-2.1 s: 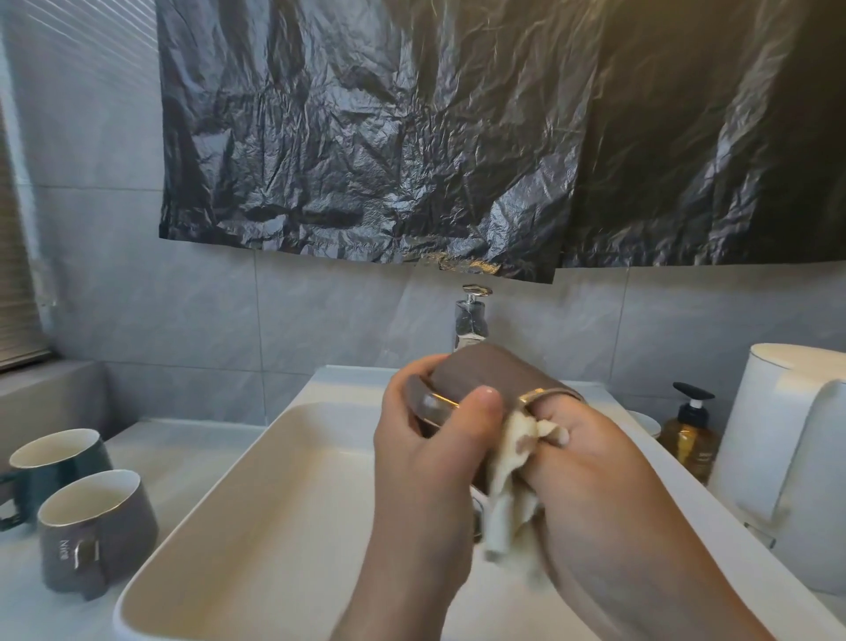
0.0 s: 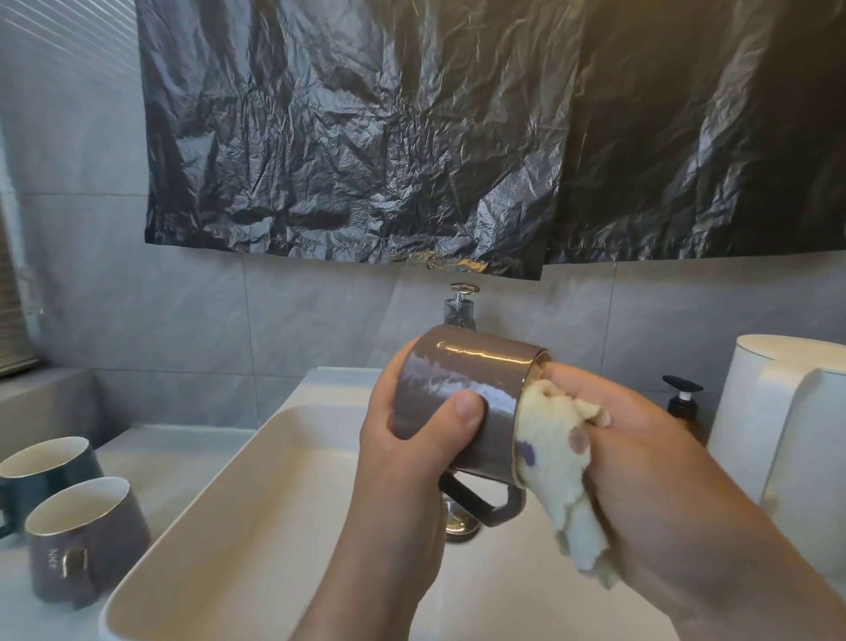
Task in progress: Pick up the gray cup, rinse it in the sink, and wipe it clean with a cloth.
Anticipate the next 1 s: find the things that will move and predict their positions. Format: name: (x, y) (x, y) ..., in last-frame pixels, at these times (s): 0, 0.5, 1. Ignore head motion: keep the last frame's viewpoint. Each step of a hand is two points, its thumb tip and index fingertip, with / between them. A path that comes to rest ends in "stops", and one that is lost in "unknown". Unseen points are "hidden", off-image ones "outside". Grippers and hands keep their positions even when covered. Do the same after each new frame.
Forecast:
purplish-gray mug: (465, 403) (486, 406) (501, 407)
left hand: (484, 413)/(464, 354) (526, 447)/(499, 392) (542, 438)/(518, 401)

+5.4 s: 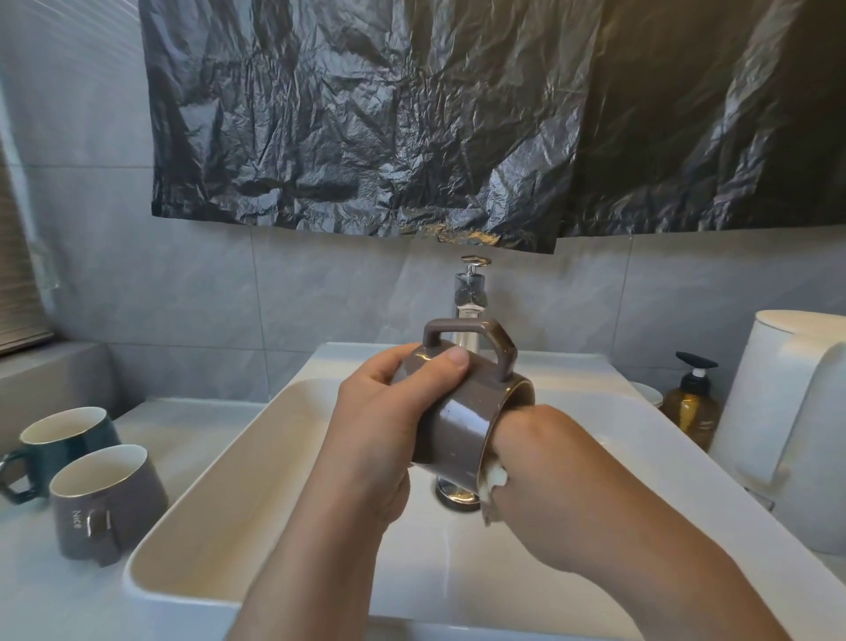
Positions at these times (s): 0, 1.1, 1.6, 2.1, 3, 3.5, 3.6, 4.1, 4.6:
purplish-gray mug: (465, 416) (371, 370) (272, 307) (281, 328) (263, 290) (4, 225) outside outside outside
cream spotted cloth: (493, 482) (477, 363) (373, 309) (375, 349) (385, 352) stops
left hand: (471, 366)/(462, 357) (340, 352)/(362, 345) (232, 301)/(261, 291) (244, 319)/(274, 320) (153, 312)/(199, 313) outside outside outside outside
right hand: (490, 451)/(517, 470) (492, 380)/(474, 347) (381, 318)/(373, 298) (379, 369)/(374, 357) (341, 272)/(307, 327) (137, 117)/(54, 181) (129, 120)/(40, 181) (10, 231)/(6, 266) outside

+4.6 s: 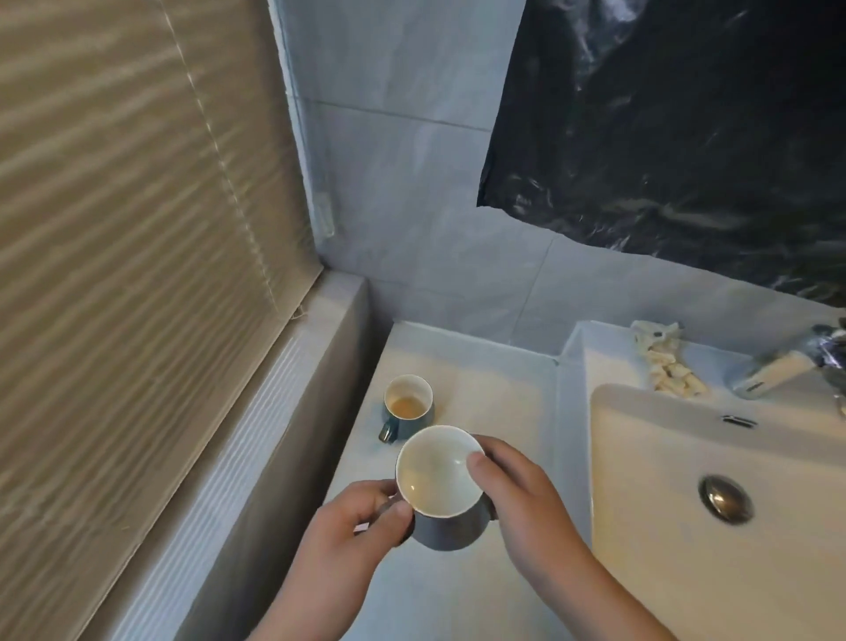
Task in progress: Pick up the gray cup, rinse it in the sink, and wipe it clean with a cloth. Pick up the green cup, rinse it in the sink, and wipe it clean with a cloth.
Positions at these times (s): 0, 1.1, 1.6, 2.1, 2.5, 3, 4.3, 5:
purplish-gray mug: (443, 486) (418, 329) stops
dark green mug: (408, 403) (408, 403) (408, 403) (408, 403) (409, 403) (402, 398) (660, 545) outside
left hand: (411, 496)/(405, 533) (401, 339)/(409, 343) (401, 344)/(408, 346) (375, 391)/(381, 391) (398, 422)/(399, 436) (388, 403)/(373, 433) (651, 557)/(603, 565) outside
right hand: (472, 456)/(446, 449) (430, 318)/(423, 317) (428, 320)/(422, 317) (439, 384)/(432, 382) (431, 388)/(420, 388) (426, 389)/(422, 393) (708, 575)/(692, 552) outside

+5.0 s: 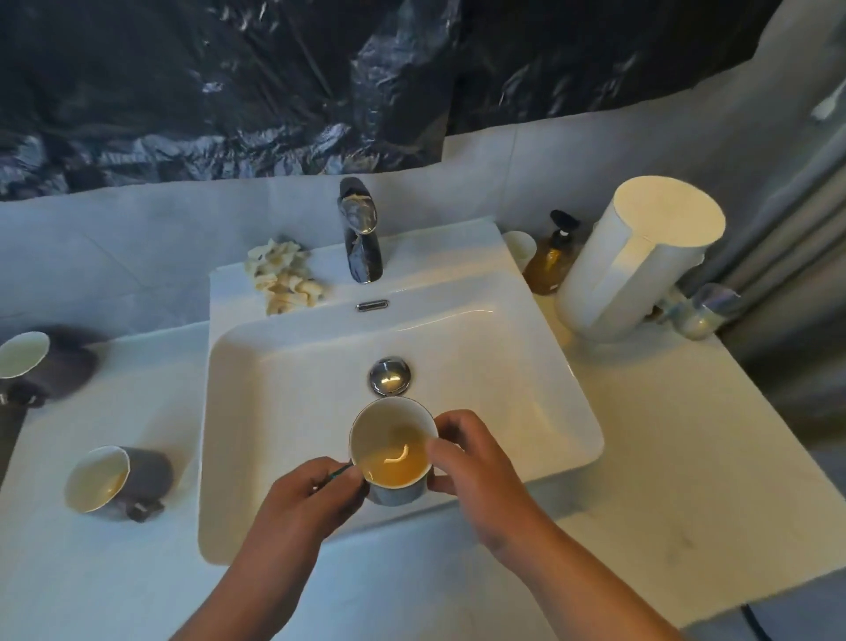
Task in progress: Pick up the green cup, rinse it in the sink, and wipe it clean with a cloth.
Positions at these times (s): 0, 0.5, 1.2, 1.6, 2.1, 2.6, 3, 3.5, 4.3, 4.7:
dark green mug: (394, 449) (404, 438) (386, 366) (386, 332) (387, 325) (384, 326) (385, 330) (385, 330) (397, 333) (364, 338)
chrome faucet lever: (357, 206) (357, 206) (358, 211) (354, 214) (347, 202) (345, 192) (354, 193) stops
left hand: (366, 473)/(368, 495) (372, 456)/(381, 481) (358, 390)/(368, 407) (368, 359)/(380, 364) (370, 352)/(380, 355) (364, 351)/(375, 355) (361, 357)/(375, 365) (359, 362)/(371, 363) (377, 360)/(397, 362) (364, 348)/(366, 379)
right hand: (422, 441)/(422, 432) (430, 435)/(429, 429) (369, 241)/(358, 210) (369, 224)/(363, 226) (365, 216)/(366, 216) (361, 209)/(365, 208) (426, 286)/(415, 281) (389, 301)/(378, 310) (392, 301)/(381, 310) (399, 325)/(380, 348)

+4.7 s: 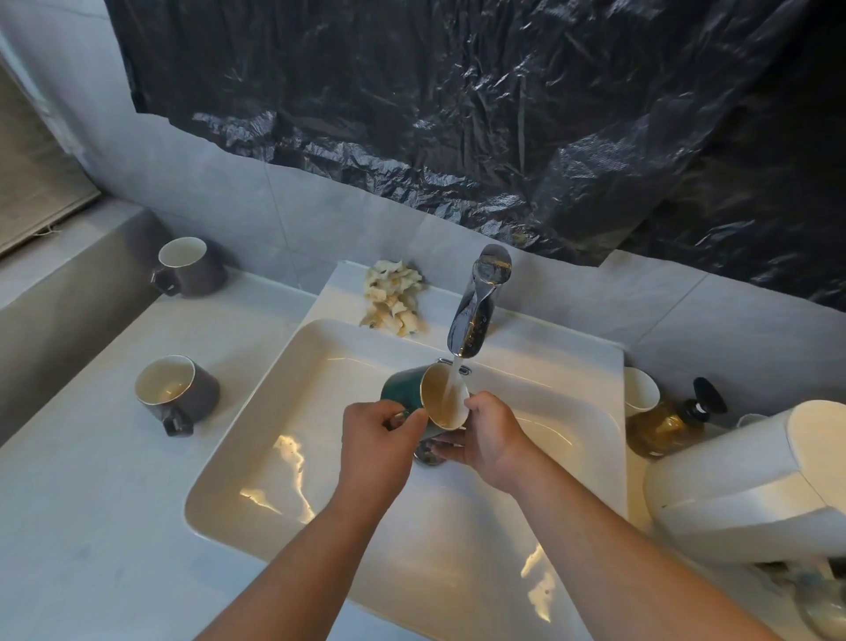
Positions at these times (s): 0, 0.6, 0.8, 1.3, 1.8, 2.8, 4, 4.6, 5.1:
dark green mug: (427, 397) (437, 398) (448, 407) (466, 425) (469, 431) (450, 404) (437, 415) (423, 403) (452, 416)
left hand: (420, 409)/(405, 439) (415, 402)/(410, 425) (413, 419)/(431, 427) (440, 443)/(456, 458) (441, 443)/(470, 455) (426, 425)/(437, 427) (419, 388)/(423, 405) (412, 402)/(411, 404) (435, 405)/(443, 414)
right hand: (467, 402)/(437, 411) (468, 388)/(447, 390) (461, 377)/(450, 379) (453, 404)/(465, 397) (456, 402)/(471, 412) (471, 411)/(459, 370) (464, 393)/(453, 412) (446, 372)/(425, 392) (474, 394)/(456, 398)

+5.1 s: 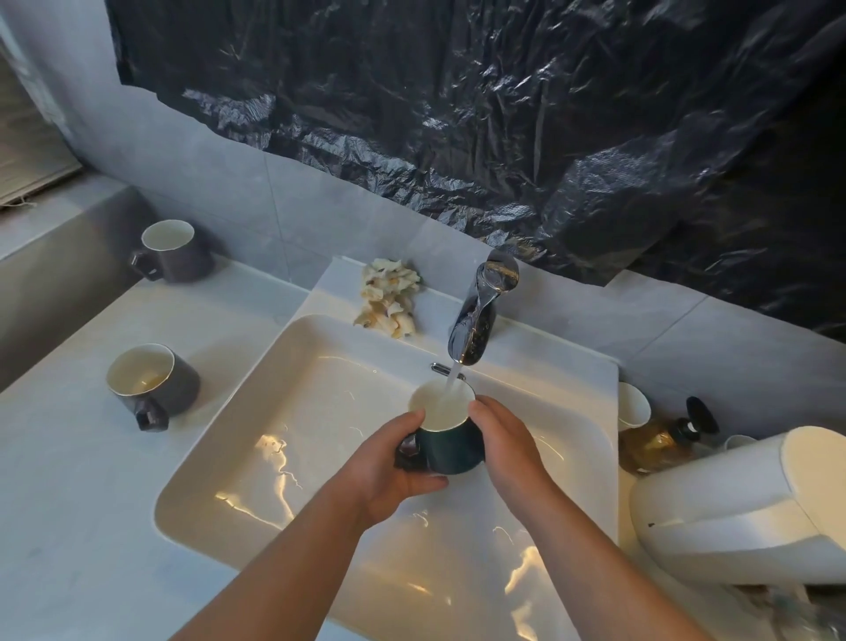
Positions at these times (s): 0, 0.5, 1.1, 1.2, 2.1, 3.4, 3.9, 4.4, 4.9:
dark green mug: (446, 424) (412, 393) (414, 389) (415, 389) (437, 411) (421, 393) (435, 370) (427, 369) (386, 377)
chrome faucet lever: (498, 272) (498, 272) (498, 272) (498, 272) (496, 277) (504, 291) stops
left hand: (429, 412)/(436, 421) (430, 415)/(406, 359) (404, 436)/(419, 361) (402, 436)/(421, 366) (428, 399)/(406, 380) (402, 470)/(388, 359) (404, 440)/(419, 328) (396, 436)/(408, 302) (395, 446)/(370, 349)
right hand: (471, 402)/(451, 405) (461, 396)/(452, 384) (450, 408)/(433, 384) (448, 408)/(431, 385) (509, 315)/(487, 294) (432, 426)/(439, 367) (444, 435)/(438, 325) (433, 438)/(429, 319) (395, 389)/(390, 358)

